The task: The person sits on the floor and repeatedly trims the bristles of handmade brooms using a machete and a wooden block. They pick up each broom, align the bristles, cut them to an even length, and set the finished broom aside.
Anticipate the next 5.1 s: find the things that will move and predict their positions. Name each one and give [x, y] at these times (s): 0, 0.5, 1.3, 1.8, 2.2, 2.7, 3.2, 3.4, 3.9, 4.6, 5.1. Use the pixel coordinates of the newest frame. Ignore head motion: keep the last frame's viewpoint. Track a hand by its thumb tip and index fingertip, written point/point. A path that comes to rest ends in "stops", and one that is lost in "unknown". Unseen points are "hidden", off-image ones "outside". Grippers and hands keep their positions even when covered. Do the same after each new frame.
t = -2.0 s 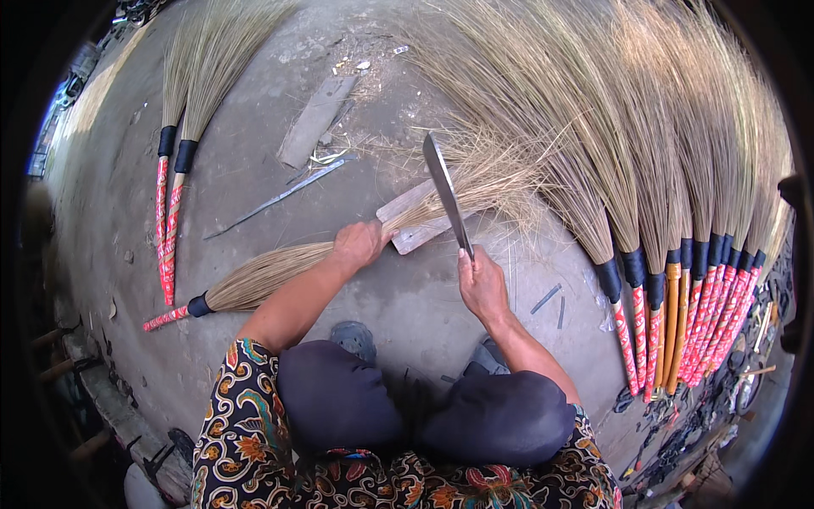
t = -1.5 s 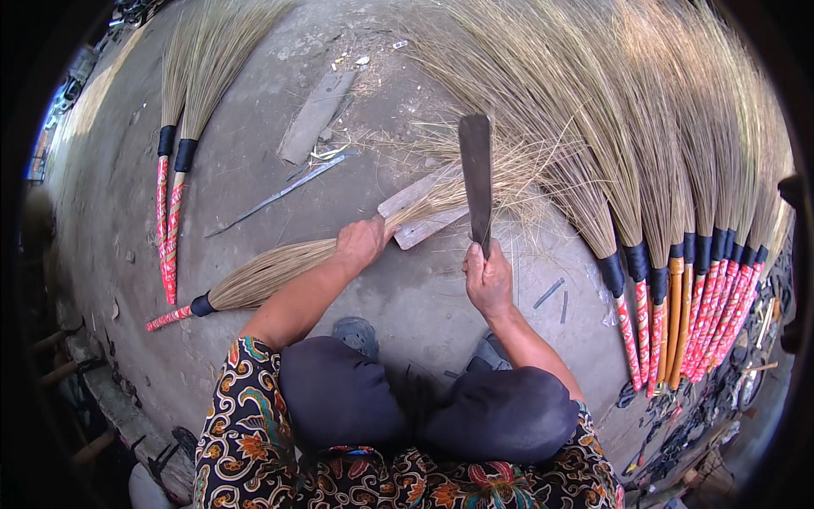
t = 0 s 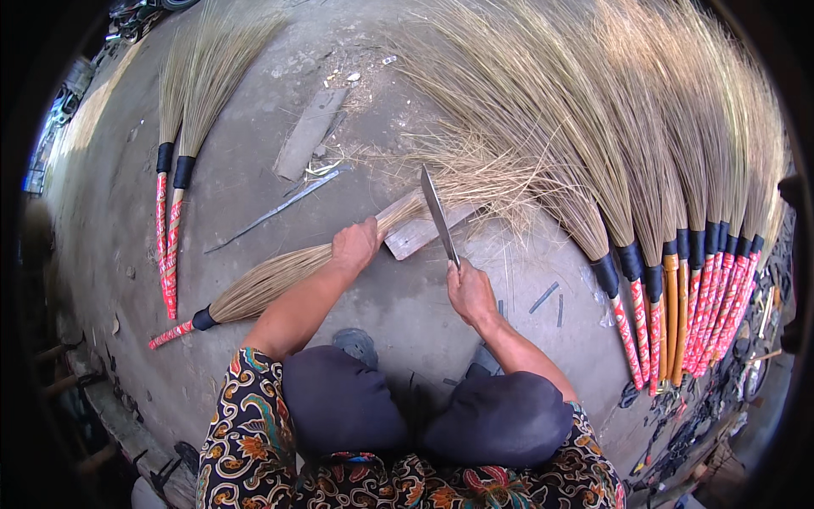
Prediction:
machete with orange handle: [443, 229] [447, 222] [436, 229] [450, 227] [460, 243] stops
grass broom with red patterned handle: [299, 265] [298, 264] [293, 264] [276, 263] [336, 275] [332, 221] [157, 115] [188, 133] stops
grass broom with red patterned handle: [614, 199] [614, 199] [614, 199] [614, 199] [614, 199] [614, 199] [614, 199] [614, 199] [614, 199] [635, 202] [792, 234]
left hand: [385, 230]/[367, 230] [383, 227]/[367, 226] [384, 228]/[366, 228] [390, 233]/[374, 232] [313, 259]/[273, 158] [238, 299]/[220, 276] [133, 180]/[107, 185] [202, 166]/[179, 158] [268, 251]/[260, 245] [301, 248]/[294, 236] [461, 175]/[459, 153]
right hand: [452, 265]/[453, 270] [446, 264]/[449, 266] [446, 263]/[451, 275] [438, 254]/[460, 224] [459, 206]/[445, 206] [540, 143]/[519, 137] [594, 179]/[577, 180] [574, 196]/[579, 194] [606, 282]/[629, 268] [627, 258]/[648, 251] [752, 250]/[769, 257]

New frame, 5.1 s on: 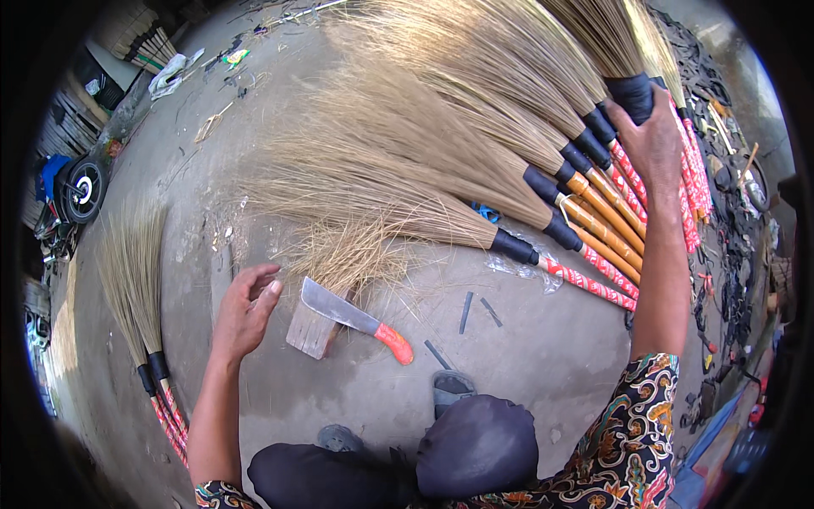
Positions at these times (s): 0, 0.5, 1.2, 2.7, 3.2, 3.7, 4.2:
machete with orange handle: [356, 319] [356, 319] [356, 319] [355, 317] [335, 309] [333, 294] [341, 317]
grass broom with red patterned handle: [604, 32] [443, 105] [319, 233] [254, 411] [254, 411] [257, 411] [262, 410]
left hand: [279, 289]/[276, 271] [363, 274]/[334, 242] [356, 198]/[349, 186] [311, 339]/[308, 355] stops
right hand: [611, 103]/[640, 86] [500, 94]/[450, 80] [279, 322]/[286, 278] [382, 345]/[387, 343] [362, 334]/[370, 332] [354, 328]/[363, 327] [357, 333]/[368, 332]

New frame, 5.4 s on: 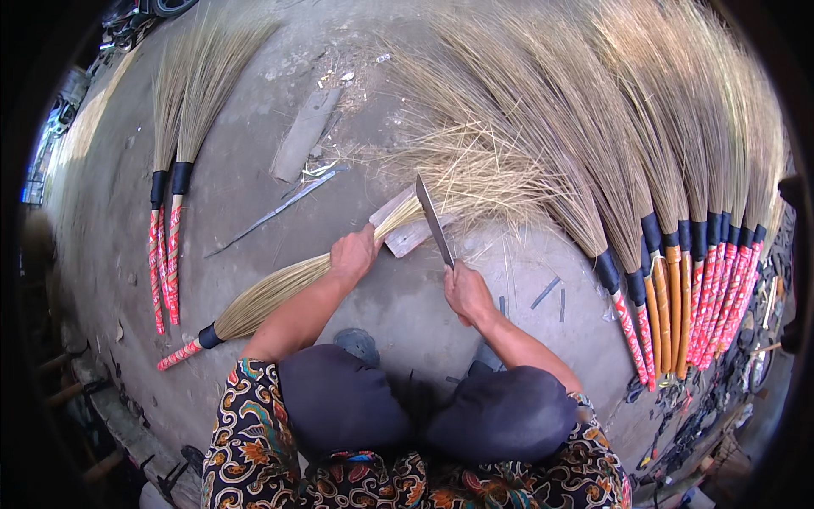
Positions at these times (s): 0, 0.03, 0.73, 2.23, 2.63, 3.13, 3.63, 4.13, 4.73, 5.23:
machete with orange handle: [438, 232] [440, 230] [443, 233] [461, 246] stops
grass broom with red patterned handle: [295, 279] [294, 277] [292, 276] [134, 165] [109, 183] stops
grass broom with red patterned handle: [577, 216] [577, 216] [577, 216] hidden hidden [562, 208] [671, 159] [718, 85] [561, 121] [447, 150]
left hand: [383, 235]/[369, 232] [383, 235]/[368, 232] [382, 235]/[367, 230] [143, 250]/[124, 237] [175, 184]/[154, 178] [273, 248]/[265, 237] [374, 206]/[366, 187] [622, 195]/[601, 152] [569, 177]/[518, 103] [519, 135]/[502, 124]
right hand: [446, 268]/[453, 274] [448, 266]/[455, 271] [446, 271]/[452, 279] [611, 148]/[595, 150] [598, 214]/[619, 205] [585, 274]/[611, 250] [709, 233]/[733, 219] [701, 163]/[700, 161] [606, 146]/[570, 110] [462, 214]/[454, 164]

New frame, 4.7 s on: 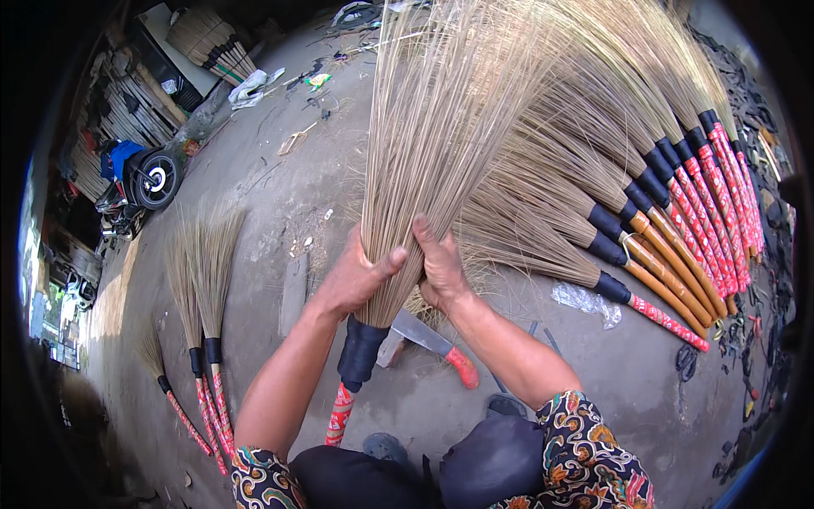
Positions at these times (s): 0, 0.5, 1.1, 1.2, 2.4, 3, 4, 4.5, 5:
machete with orange handle: [432, 341] [429, 339] [426, 337] [436, 343] [405, 318] [403, 336] [407, 329] [406, 339] [412, 331]
grass broom with red patterned handle: [407, 216] [361, 277] [340, 380] [339, 386] [312, 422] [314, 421] stops
left hand: [404, 260]/[377, 223] [396, 242]/[388, 239] [377, 347]/[365, 348] [375, 347]/[364, 351] [376, 354]/[371, 365] [377, 356]/[367, 361] stops
right hand: [423, 218]/[418, 200] [364, 320]/[369, 285] [403, 338]/[413, 321] [430, 348]/[447, 322] [418, 351]/[425, 348] [420, 355]/[430, 355] [422, 355]/[432, 356] [423, 362]/[434, 364] [426, 361]/[437, 364]

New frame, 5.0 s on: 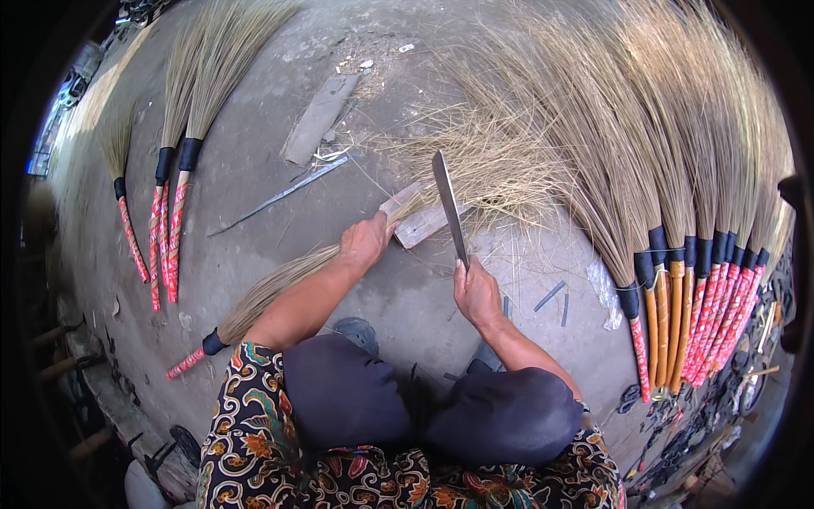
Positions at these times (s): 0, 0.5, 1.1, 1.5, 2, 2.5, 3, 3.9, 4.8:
machete with orange handle: [454, 223] [444, 229] [449, 230] [468, 238] stops
grass broom with red patterned handle: [293, 274] [292, 273] [289, 269] [344, 301] [325, 281] [166, 157] [134, 132] stops
grass broom with red patterned handle: [610, 246] [610, 246] [610, 246] [610, 246] [610, 246] [608, 241] [606, 238] [686, 235] [732, 204]
left hand: [395, 226]/[378, 226] [395, 229]/[379, 228] [390, 226]/[374, 220] [431, 258]/[418, 197] [267, 346]/[251, 306] [157, 261]/[139, 251] [209, 176]/[197, 171] [352, 191]/[345, 174] [633, 238]/[584, 143]
right hand: [457, 265]/[463, 272] [455, 262]/[463, 270] [461, 262]/[469, 261] [442, 216]/[425, 212] [531, 149]/[510, 147] [666, 176]/[649, 175] [613, 278]/[630, 261] [683, 296]/[710, 295] [730, 195]/[708, 159]

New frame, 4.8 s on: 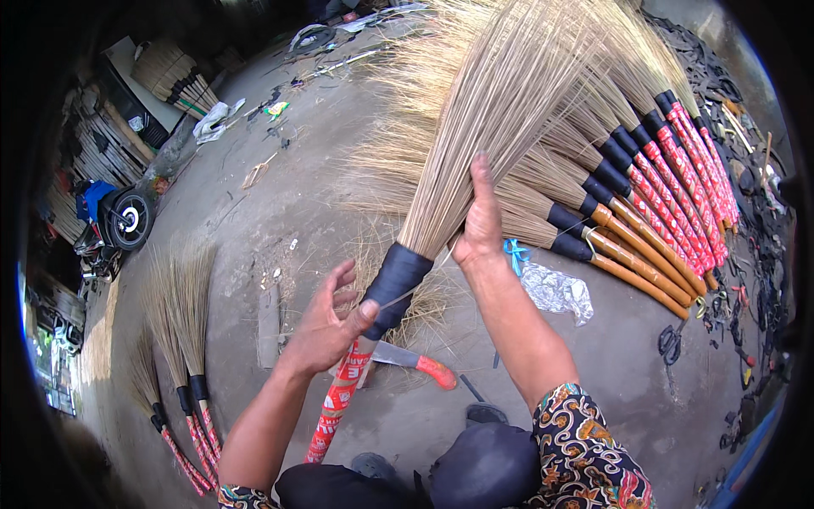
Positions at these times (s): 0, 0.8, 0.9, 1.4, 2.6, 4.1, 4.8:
machete with orange handle: [401, 358] [401, 358] [401, 358] [409, 366] [370, 351] [369, 349] [372, 357]
grass broom with red patterned handle: [458, 172] [361, 325] [346, 358] [293, 433] [297, 444] [310, 442] [309, 437]
left hand: [380, 301]/[354, 259] [361, 346]/[352, 347] [359, 368]/[351, 367] [350, 370]/[343, 377] [350, 373]/[351, 382] [353, 378]/[344, 385] [349, 373]/[341, 380]
right hand: [480, 153]/[452, 152] [387, 217]/[384, 222] [386, 245]/[379, 249] [416, 378]/[421, 359] [394, 370]/[402, 368] [387, 364]/[398, 363] [392, 375]/[403, 376]

